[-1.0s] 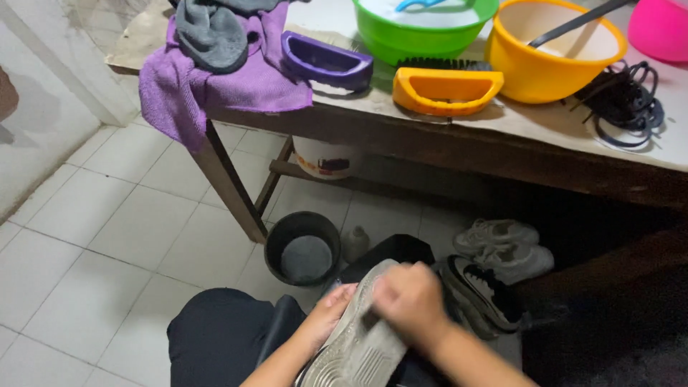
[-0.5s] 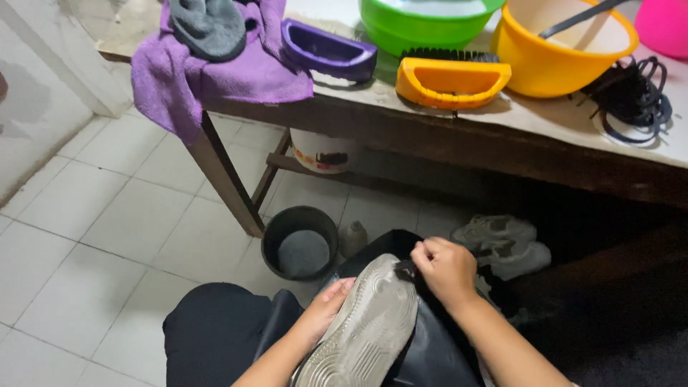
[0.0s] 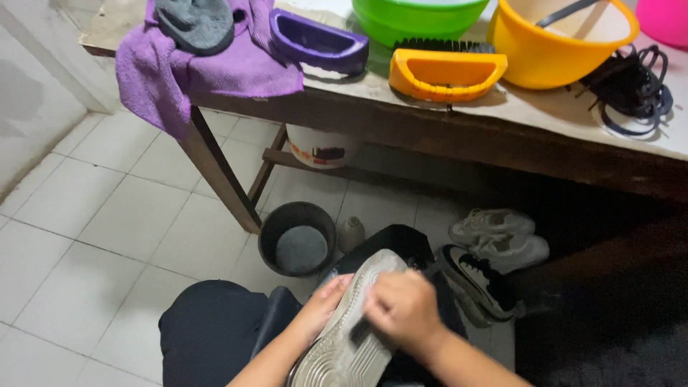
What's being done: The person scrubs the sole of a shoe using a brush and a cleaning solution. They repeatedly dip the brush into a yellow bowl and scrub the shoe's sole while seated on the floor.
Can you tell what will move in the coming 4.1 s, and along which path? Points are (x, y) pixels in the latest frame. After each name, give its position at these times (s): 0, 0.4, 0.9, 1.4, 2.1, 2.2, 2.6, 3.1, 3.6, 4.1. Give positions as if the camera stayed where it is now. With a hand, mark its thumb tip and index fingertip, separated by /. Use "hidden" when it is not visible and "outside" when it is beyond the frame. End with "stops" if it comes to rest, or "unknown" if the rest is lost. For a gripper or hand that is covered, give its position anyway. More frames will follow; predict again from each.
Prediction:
small black brush: (362, 329) (379, 302) (408, 265) (376, 304) (371, 295) (400, 254) (408, 250) (395, 274) (390, 243) (394, 244)
left hand: (348, 281)/(360, 278) (346, 278)/(358, 277) (348, 275)/(360, 275) (350, 265)/(358, 264) (348, 264)/(357, 267) (348, 266)/(357, 268) (347, 266)/(356, 269) (350, 266)/(357, 268) (350, 275)/(362, 277) (346, 275)/(358, 274)
right hand: (369, 293)/(380, 307) (390, 273)/(401, 288) (424, 241)/(434, 259) (382, 270)/(391, 286) (375, 264)/(390, 280) (408, 237)/(414, 246) (418, 238)/(427, 246) (403, 251)/(409, 266) (403, 230)/(409, 244) (400, 234)/(403, 238)

